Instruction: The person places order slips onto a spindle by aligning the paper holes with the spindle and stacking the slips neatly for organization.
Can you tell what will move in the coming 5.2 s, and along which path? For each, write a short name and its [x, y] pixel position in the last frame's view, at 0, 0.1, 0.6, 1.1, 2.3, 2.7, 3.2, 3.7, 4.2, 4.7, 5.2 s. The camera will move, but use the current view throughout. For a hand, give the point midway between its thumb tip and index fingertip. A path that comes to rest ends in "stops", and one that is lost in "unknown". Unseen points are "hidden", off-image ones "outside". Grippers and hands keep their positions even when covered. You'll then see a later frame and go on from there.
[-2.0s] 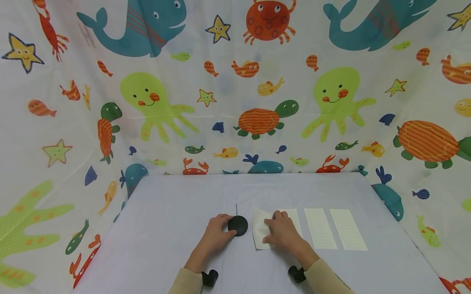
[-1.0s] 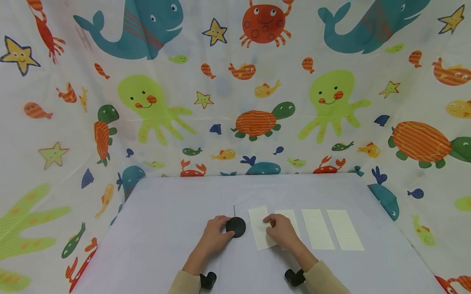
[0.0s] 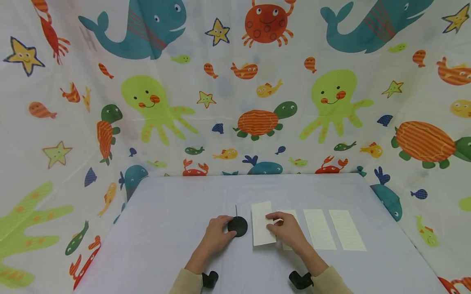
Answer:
cream lined order slip: [263, 224] [262, 224] [261, 220] [261, 217] [253, 215] [250, 216] [246, 218] stops
left hand: [230, 226] [229, 227] [229, 227] [229, 227] [226, 211] [225, 201] [229, 197] stops
right hand: [263, 224] [262, 223] [262, 220] [262, 217] [254, 214] [251, 215] [247, 216] [245, 219] stops

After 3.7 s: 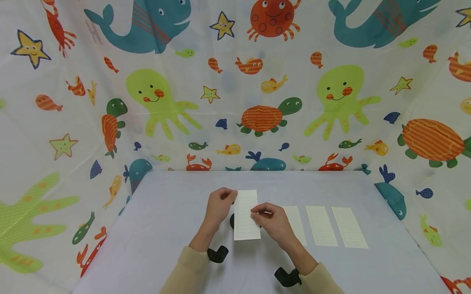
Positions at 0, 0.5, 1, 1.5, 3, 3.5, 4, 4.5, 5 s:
cream lined order slip: [247, 215] [246, 215] [245, 216] [245, 215] [246, 214] [246, 215] [245, 220] [245, 224] [245, 229]
left hand: [232, 193] [232, 194] [231, 194] [231, 194] [233, 195] [233, 195] [232, 202] [232, 205] [232, 210]
right hand: [248, 214] [247, 214] [246, 215] [246, 213] [247, 215] [246, 215] [246, 222] [246, 226] [247, 232]

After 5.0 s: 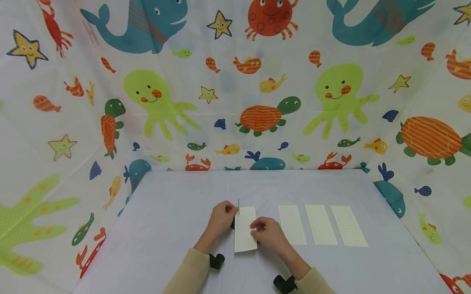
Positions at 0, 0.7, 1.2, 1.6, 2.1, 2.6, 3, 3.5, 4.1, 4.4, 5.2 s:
left hand: [232, 211] [232, 215] [231, 216] [234, 221] stops
right hand: [248, 233] [248, 238] [249, 239] [249, 239] [249, 240] [255, 239] [261, 238] [272, 235] [285, 229] [291, 227] [290, 223]

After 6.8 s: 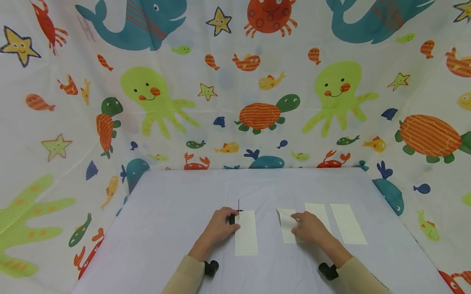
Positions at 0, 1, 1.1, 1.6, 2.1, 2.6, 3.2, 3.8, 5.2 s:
cream lined order slip: [288, 225] [290, 222] [291, 222] [286, 220] [282, 219] [278, 218] [272, 213] [266, 213] [250, 217]
right hand: [290, 225] [288, 220] [289, 220] [284, 220] [280, 218] [276, 217] [270, 212] [262, 210] [249, 216]

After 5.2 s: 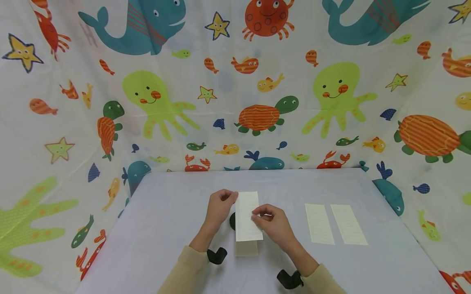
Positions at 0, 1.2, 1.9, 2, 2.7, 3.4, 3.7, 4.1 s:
cream lined order slip: [248, 216] [248, 216] [246, 227] [247, 228] [246, 235] stops
left hand: [233, 195] [233, 197] [232, 209] [232, 210] [233, 216] [232, 218] [234, 221] [234, 222]
right hand: [248, 216] [247, 219] [247, 231] [247, 232] [249, 241] stops

